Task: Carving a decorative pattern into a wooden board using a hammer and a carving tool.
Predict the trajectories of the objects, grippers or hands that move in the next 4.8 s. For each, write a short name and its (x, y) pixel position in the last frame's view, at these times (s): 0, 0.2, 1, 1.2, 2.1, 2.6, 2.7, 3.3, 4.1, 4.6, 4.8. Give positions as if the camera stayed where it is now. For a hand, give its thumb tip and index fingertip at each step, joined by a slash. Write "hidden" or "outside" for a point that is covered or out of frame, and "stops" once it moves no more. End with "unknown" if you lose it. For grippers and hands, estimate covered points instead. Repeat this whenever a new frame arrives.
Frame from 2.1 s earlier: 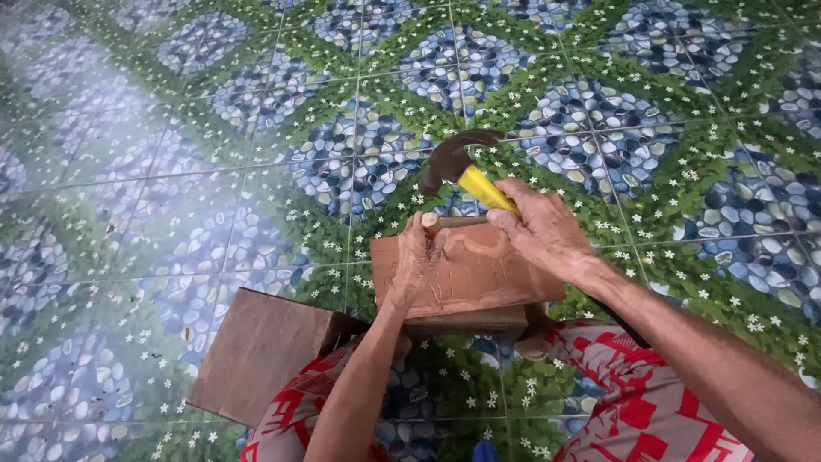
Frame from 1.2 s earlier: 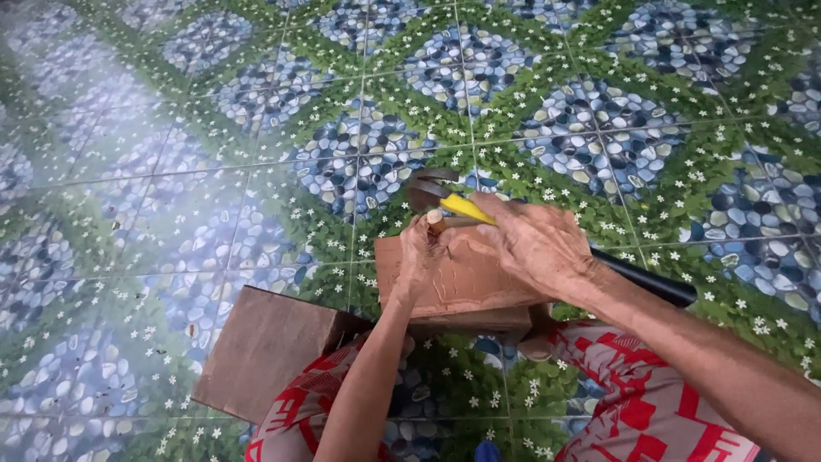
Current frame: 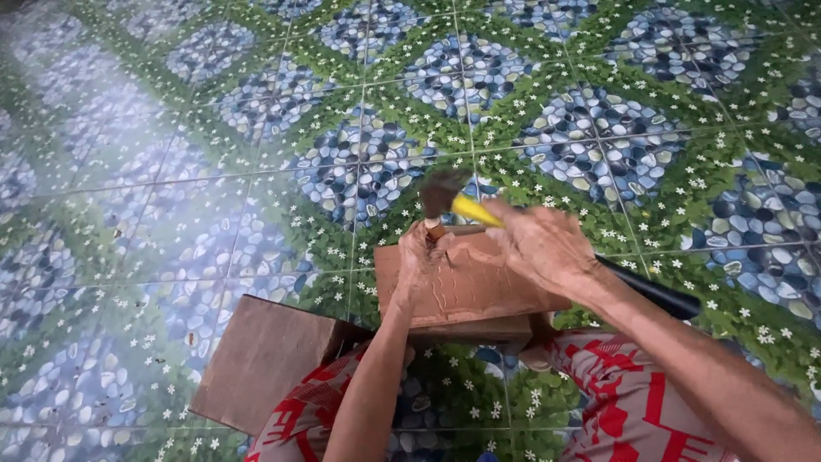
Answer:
claw hammer with yellow and black handle: (488, 216) (491, 199) (500, 198) (495, 202) (496, 213) (506, 205) (509, 204) (512, 213) (513, 226) (529, 213) (537, 206)
wooden-handled carving chisel: (435, 234) (436, 233) (437, 236) (434, 233) (441, 235) (434, 234) (433, 235) (418, 262) (446, 236) (432, 240) (412, 270)
left hand: (457, 238)/(443, 237) (457, 238)/(441, 235) (465, 243)/(442, 238) (458, 241)/(438, 236) (458, 238)/(443, 236) (426, 225)/(436, 230) (424, 227)/(433, 231) (426, 262)/(416, 260) (453, 260)/(446, 233) (420, 230)/(434, 239) (420, 268)/(410, 259)
right hand: (494, 226)/(486, 205) (488, 214)/(483, 193) (492, 214)/(490, 199) (497, 222)/(487, 204) (498, 228)/(488, 211) (505, 222)/(496, 206) (506, 223)/(498, 206) (512, 232)/(503, 212) (517, 235)/(504, 215) (527, 231)/(521, 207) (535, 221)/(532, 197)

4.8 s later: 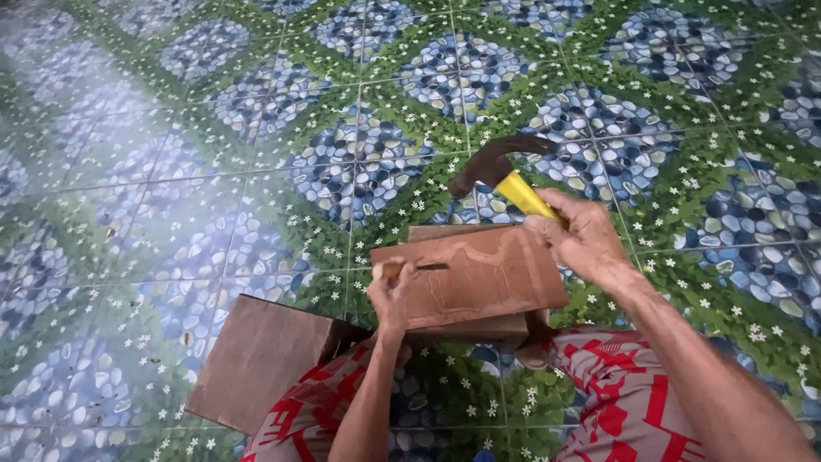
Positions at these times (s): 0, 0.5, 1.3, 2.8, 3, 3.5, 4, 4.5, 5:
claw hammer with yellow and black handle: (534, 204) (528, 205) (497, 227) (499, 205) (503, 204) (525, 193) (512, 210) (507, 217) (500, 222)
wooden-handled carving chisel: (409, 268) (404, 268) (435, 235) (440, 231) (434, 232) (400, 283) (431, 243) (441, 234) (436, 237)
left hand: (417, 266)/(407, 257) (408, 263)/(400, 257) (429, 225)/(435, 231) (466, 245)/(443, 230) (454, 239)/(440, 235) (394, 285)/(393, 280) (451, 249)/(442, 238) (460, 240)/(447, 231) (458, 247)/(440, 230)
right hand: (532, 219)/(529, 195) (528, 217)/(523, 196) (499, 245)/(488, 219) (497, 215)/(485, 198) (500, 223)/(494, 206) (524, 205)/(519, 191) (514, 221)/(507, 198) (510, 237)/(502, 213) (504, 233)/(495, 213)

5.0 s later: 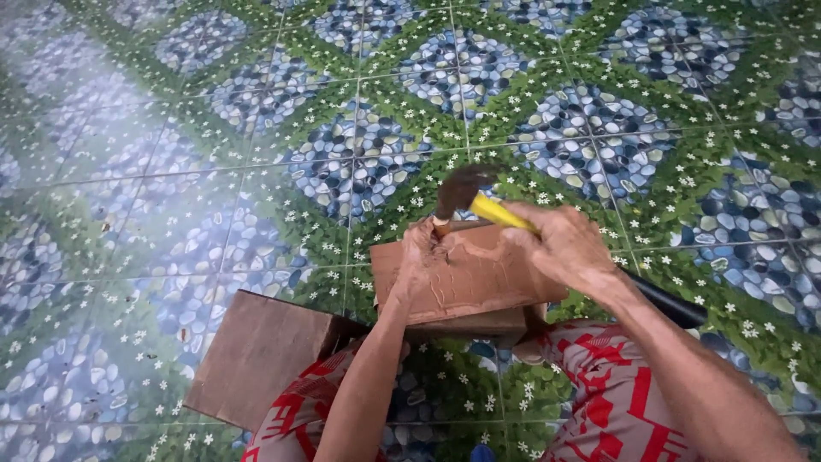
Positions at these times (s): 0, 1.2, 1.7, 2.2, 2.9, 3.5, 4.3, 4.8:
claw hammer with yellow and black handle: (508, 218) (547, 186) (542, 191) (552, 191) (547, 197) (534, 208) (503, 227) (505, 214)
wooden-handled carving chisel: (440, 232) (407, 268) (414, 247) (427, 248) (424, 248) (429, 245) (445, 234) (439, 233)
left hand: (462, 243)/(445, 226) (404, 266)/(401, 259) (422, 246)/(413, 236) (437, 251)/(433, 253) (438, 250)/(437, 251) (440, 238)/(441, 243) (462, 242)/(450, 233) (453, 245)/(440, 230)
right hand: (512, 229)/(503, 209) (545, 199)/(538, 176) (540, 204)/(536, 184) (551, 207)/(544, 185) (547, 210)/(540, 194) (531, 225)/(528, 196) (507, 235)/(494, 217) (509, 230)/(495, 204)

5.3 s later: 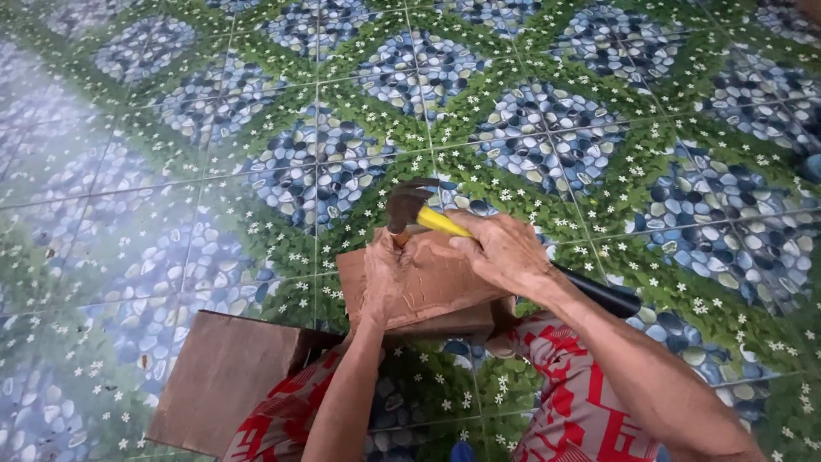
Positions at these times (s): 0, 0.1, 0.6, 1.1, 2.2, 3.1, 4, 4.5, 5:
claw hammer with yellow and black handle: (454, 228) (455, 227) (457, 226) (463, 219) (471, 214) (467, 209) (464, 216) (468, 209) (470, 216)
left hand: (421, 251)/(406, 241) (391, 225)/(412, 241) (417, 250)/(410, 236) stops
right hand: (457, 238)/(445, 228) (458, 239)/(446, 224) (466, 240)/(453, 223) (470, 226)/(460, 207) (479, 234)/(464, 207) (471, 226)/(461, 196) (472, 231)/(460, 205) (472, 225)/(461, 196) (469, 226)/(458, 203)

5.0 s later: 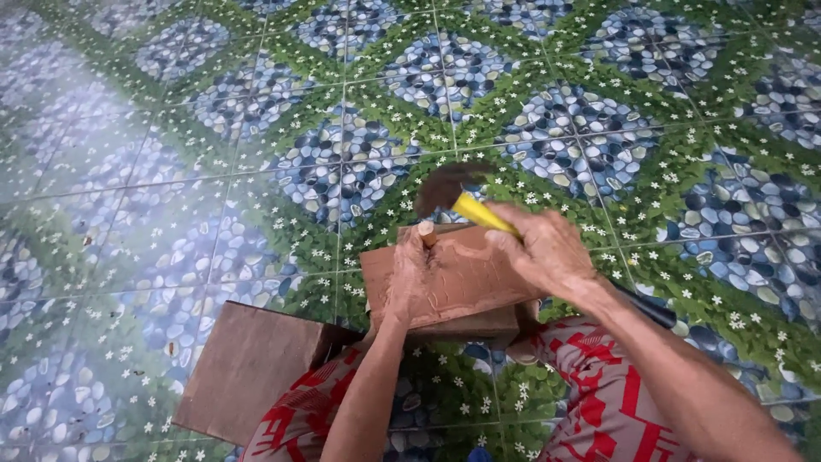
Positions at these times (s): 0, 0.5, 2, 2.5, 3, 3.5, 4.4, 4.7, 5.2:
claw hammer with yellow and black handle: (491, 219) (485, 224) (506, 210) (544, 189) (567, 190) (568, 212) (591, 202) (578, 207) (580, 231)
wooden-handled carving chisel: (427, 239) (428, 238) (429, 239) (429, 238) (429, 241) (429, 241) (391, 217) (391, 233) (377, 255)
left hand: (440, 251)/(429, 241) (441, 249)/(431, 244) (437, 260)/(427, 230) (444, 253)/(429, 243) (446, 248)/(429, 244) (443, 258)/(427, 232) (410, 213)/(402, 200) (408, 235)/(405, 228) (390, 254)/(388, 247)
right hand: (490, 229)/(479, 206) (490, 233)/(480, 214) (506, 228)/(500, 199) (533, 194)/(532, 166) (558, 178)/(548, 168) (566, 192)/(553, 190) (596, 180)/(572, 175) (567, 187)/(559, 179) (566, 208)/(569, 208)

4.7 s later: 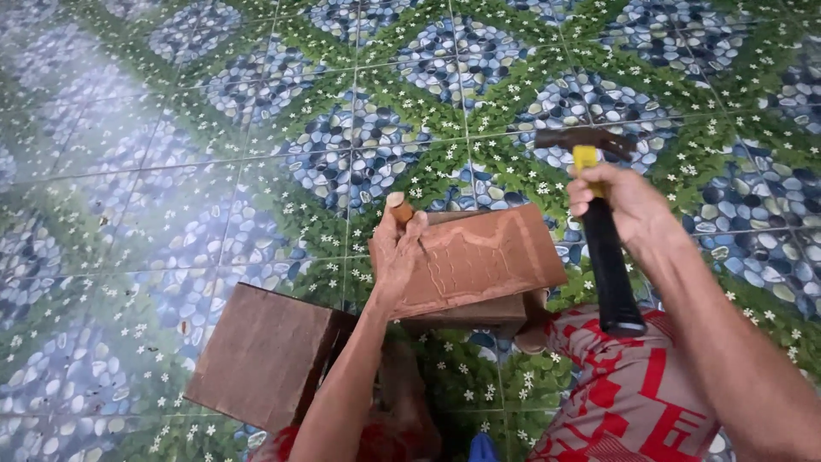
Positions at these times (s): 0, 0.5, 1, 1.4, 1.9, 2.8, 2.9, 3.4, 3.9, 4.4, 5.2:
claw hammer with yellow and black handle: (594, 193) (596, 217) (664, 237) (656, 240) (577, 269) (536, 301) (537, 299) (553, 286) (570, 299) (560, 301) (543, 274)
wooden-handled carving chisel: (404, 216) (389, 240) (439, 266) (434, 279) (439, 256) (510, 291) (511, 289) (505, 280) (501, 269) (475, 243) (460, 234)
left hand: (421, 218)/(418, 212) (403, 239)/(400, 232) (447, 268)/(451, 231) (450, 281)/(445, 245) (445, 251)/(446, 246) (513, 296)/(518, 291) (516, 295)/(519, 289) (514, 293)/(510, 283) (500, 279)/(509, 269) (490, 258)/(481, 241) (478, 245)/(468, 231)
right hand: (584, 172)/(576, 165) (582, 193)/(585, 194) (655, 219)/(650, 209) (645, 225)/(639, 216) (563, 255)/(569, 249) (530, 300)/(540, 279) (533, 299)/(541, 278) (545, 277)/(547, 258) (559, 302)/(559, 277) (544, 307)/(557, 278) (528, 289)/(540, 253)

